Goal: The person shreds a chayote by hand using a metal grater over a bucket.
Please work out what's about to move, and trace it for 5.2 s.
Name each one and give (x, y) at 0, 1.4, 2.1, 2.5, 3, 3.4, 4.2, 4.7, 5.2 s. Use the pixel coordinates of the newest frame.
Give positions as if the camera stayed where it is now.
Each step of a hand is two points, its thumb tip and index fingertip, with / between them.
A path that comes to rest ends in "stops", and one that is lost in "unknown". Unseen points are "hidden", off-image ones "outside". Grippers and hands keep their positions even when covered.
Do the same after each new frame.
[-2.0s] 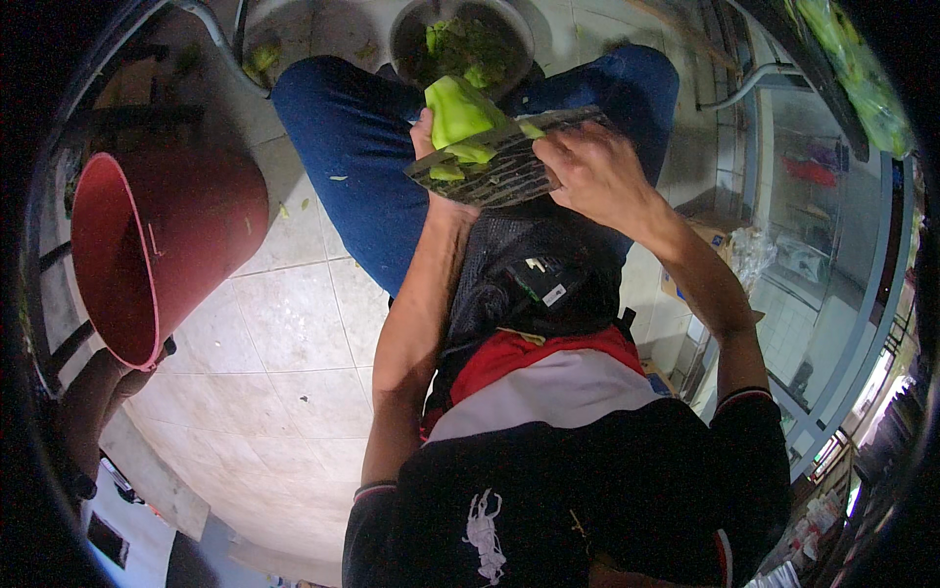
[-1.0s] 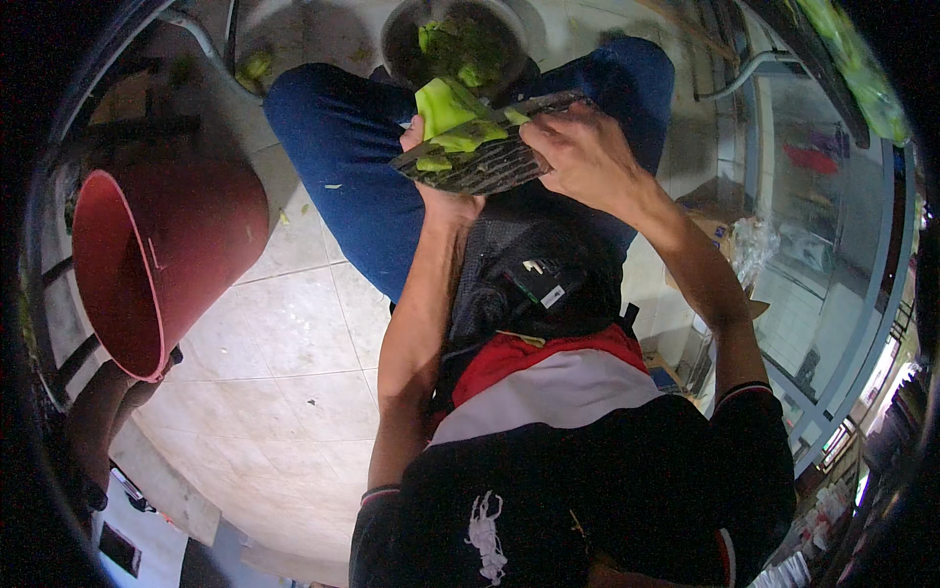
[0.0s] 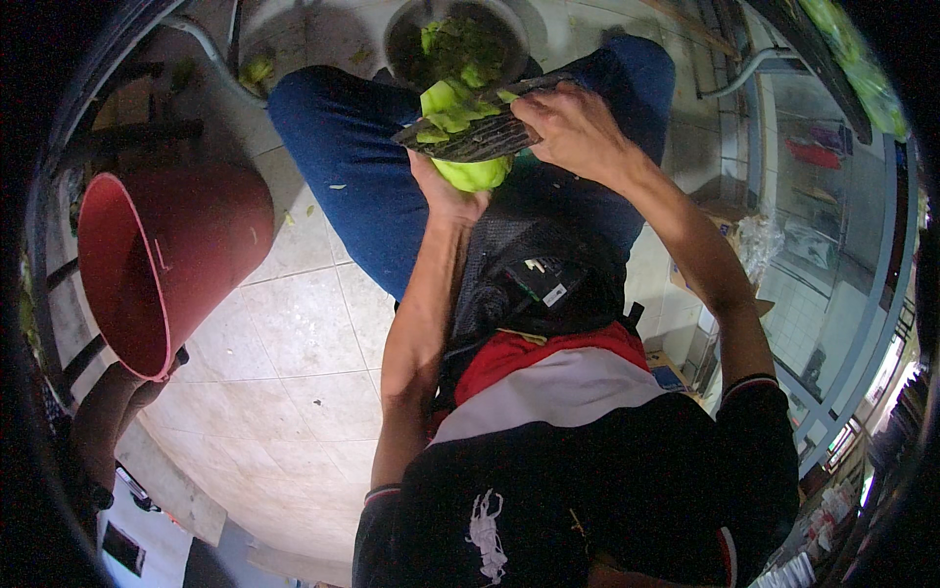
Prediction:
broad ridged metal cleaver: (477, 128) (486, 166) (488, 163) (504, 147) (515, 116) (497, 161) (512, 130) (508, 149) (498, 122)
right hand: (530, 131)/(521, 109) (538, 161)/(539, 153) (535, 157)/(539, 152) (561, 152)/(549, 132) (575, 131)/(567, 103) (553, 155)/(548, 143) (573, 132)/(564, 107) (571, 150)/(559, 128) (563, 129)/(547, 103)

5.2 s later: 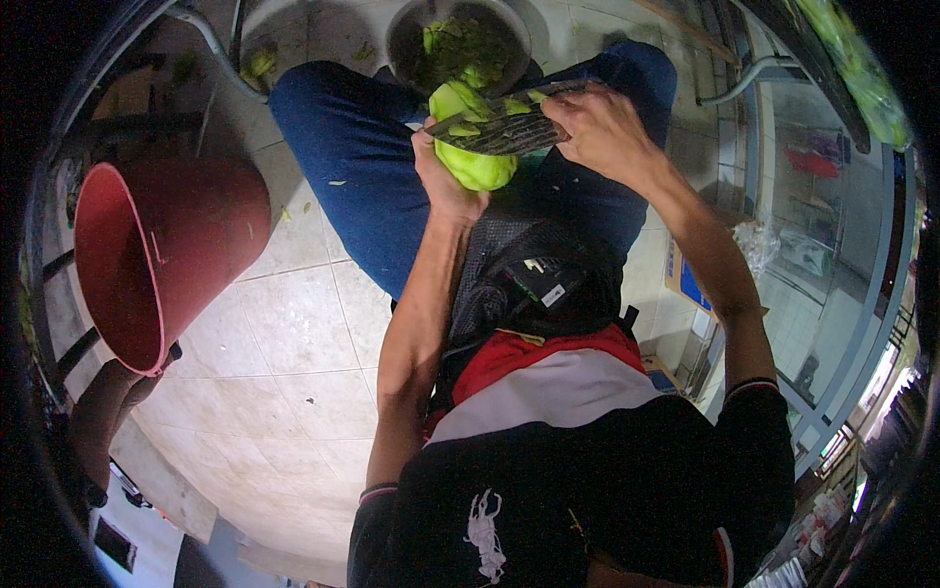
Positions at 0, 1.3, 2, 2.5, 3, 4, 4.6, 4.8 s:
green chayote: (472, 141) (481, 150) (484, 152) (475, 138) (460, 118) (471, 137) (467, 114) (464, 116)
broad ridged metal cleaver: (499, 123) (491, 101) (481, 105) (521, 101) (492, 170) (500, 107) (500, 147) (499, 142)
right hand: (564, 132)/(549, 105) (539, 114)/(534, 90) (542, 105)/(534, 84) (566, 123)/(568, 103) (542, 168)/(545, 167) (566, 119)/(559, 102) (556, 144)/(552, 132) (560, 139)/(550, 122)

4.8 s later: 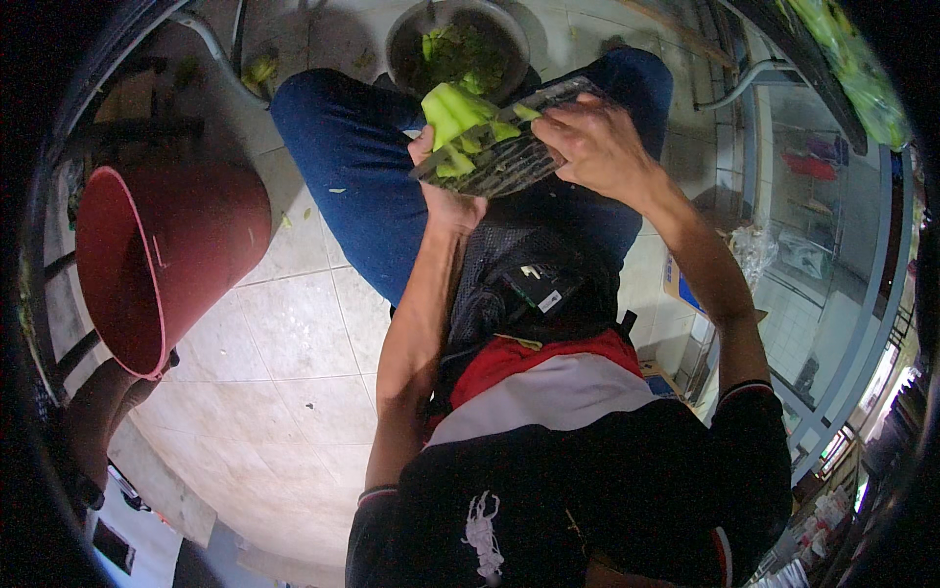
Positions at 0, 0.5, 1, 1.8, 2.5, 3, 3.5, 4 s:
green chayote: (461, 123) (467, 127) (474, 138) (468, 136) (465, 132) (473, 140) (479, 146) (470, 140)
broad ridged metal cleaver: (496, 150) (513, 146) (495, 126) (501, 85) (501, 169) (517, 134) (494, 119) (505, 125)
right hand: (556, 147)/(546, 130) (567, 146)/(564, 126) (559, 133)/(551, 114) (550, 119)/(555, 104) (555, 162)/(555, 156) (571, 136)/(557, 110) (552, 124)/(538, 100) (570, 134)/(556, 109)

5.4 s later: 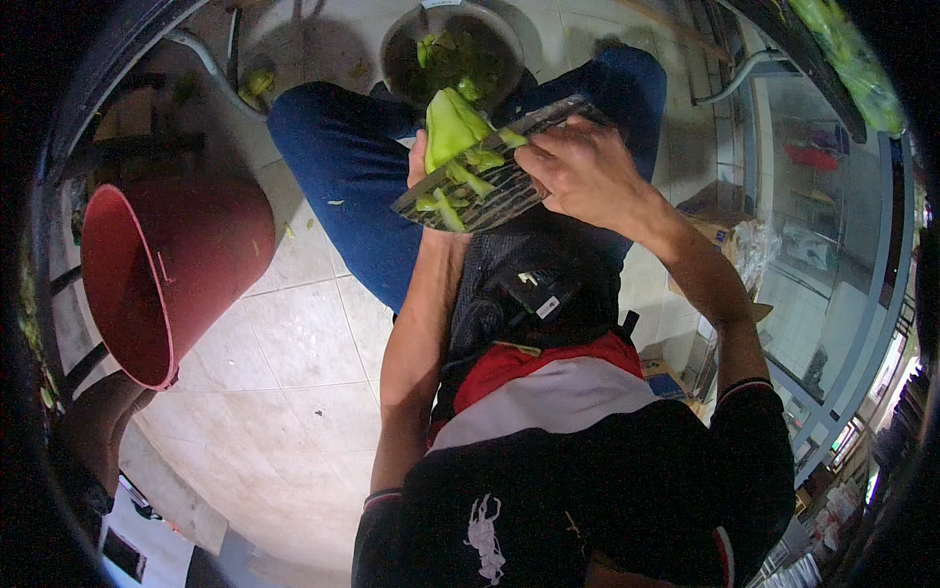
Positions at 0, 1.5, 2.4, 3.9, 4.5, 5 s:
green chayote: (458, 137) (458, 152) (461, 150) (460, 142) (472, 159) (473, 153)
broad ridged metal cleaver: (483, 178) (503, 90) (480, 80) (492, 34) (479, 105) (504, 114)
left hand: (413, 135)/(459, 113) (420, 135)/(463, 116) (417, 135)/(469, 120) (394, 141)/(463, 101) (441, 141)/(465, 111) (450, 140)/(461, 106)
right hand: (538, 173)/(534, 161) (552, 113)/(545, 89) (527, 95)/(519, 71) (521, 81)/(543, 93) (511, 142)/(526, 123) (550, 142)/(565, 128)

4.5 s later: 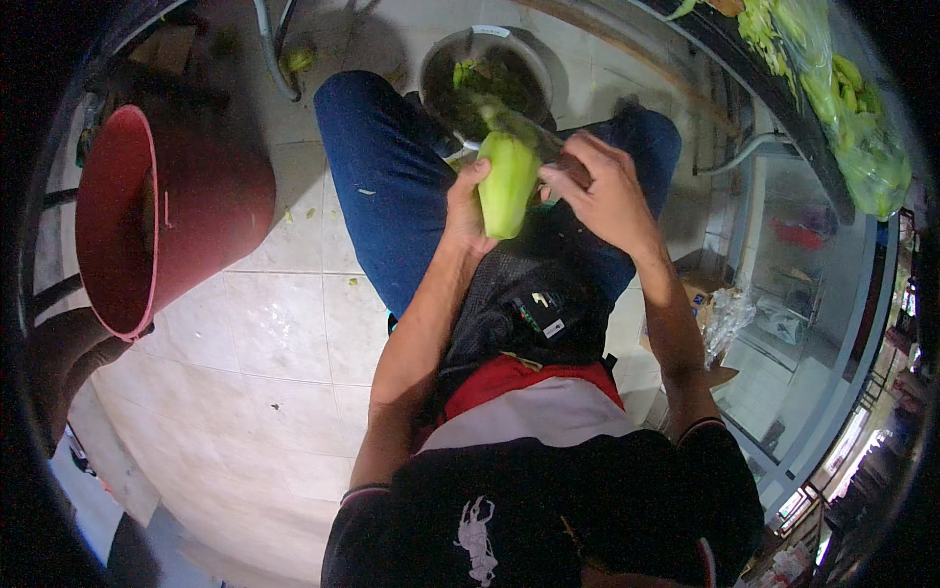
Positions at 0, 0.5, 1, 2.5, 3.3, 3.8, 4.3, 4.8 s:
green chayote: (505, 182) (508, 177) (511, 156) (510, 171) (521, 177) (529, 192) (522, 179) (511, 161)
broad ridged metal cleaver: (529, 135) (548, 149) (509, 207) (526, 175) (528, 187) (539, 115) (549, 196) (535, 196)
left hand: (484, 159)/(508, 138) (493, 161)/(505, 132) (471, 140)/(508, 127) (486, 175)/(488, 157) (488, 181)/(498, 165) (544, 194)/(534, 156) (516, 182)/(521, 160) (480, 170)/(510, 167)
right hand: (550, 175)/(565, 161) (583, 183)/(598, 174) (561, 214)/(563, 208) (575, 193)/(572, 173) (577, 195)/(575, 176) (597, 138)/(601, 123) (606, 203)/(607, 185) (590, 208)/(590, 196)

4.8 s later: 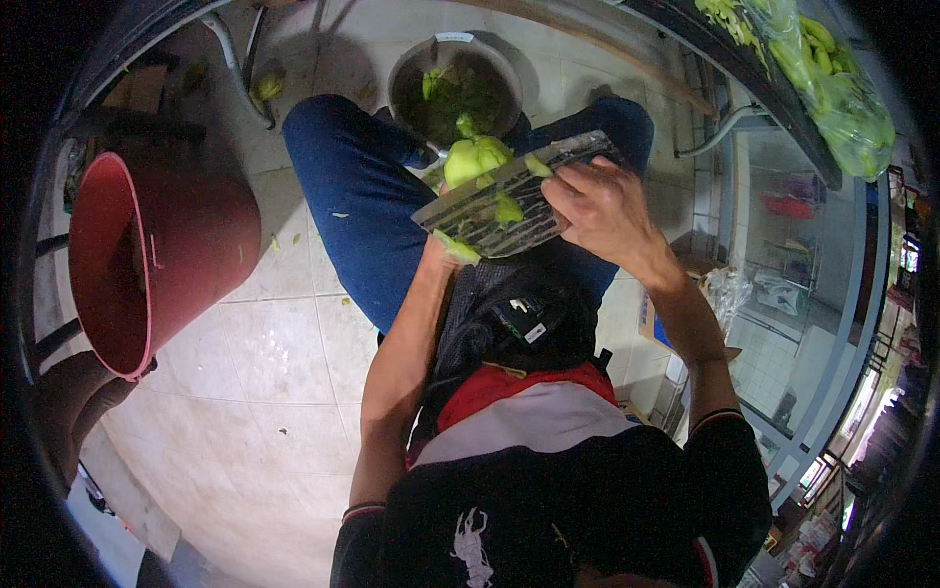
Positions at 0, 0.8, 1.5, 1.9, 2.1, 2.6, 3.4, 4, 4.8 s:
green chayote: (479, 169) (490, 190) (479, 199) (459, 171) (462, 165) (457, 165) (459, 166) (465, 194) (466, 194)
broad ridged metal cleaver: (502, 203) (503, 199) (521, 135) (475, 208) (468, 200) (465, 203) (468, 203) (485, 135) (497, 102)
left hand: (448, 182)/(480, 175) (481, 201)/(484, 173) (435, 163)/(484, 152) (417, 160)/(466, 150) (422, 161)/(470, 150) (419, 165)/(464, 152) (416, 164)/(464, 153) (421, 162)/(464, 149) (419, 158)/(474, 148)
right hand: (560, 208)/(558, 196) (568, 199)/(559, 176) (562, 165)/(572, 146) (521, 209)/(521, 204) (514, 201)/(513, 199) (509, 207)/(510, 204) (511, 203)/(513, 201) (536, 156)/(533, 138) (544, 137)/(549, 127)

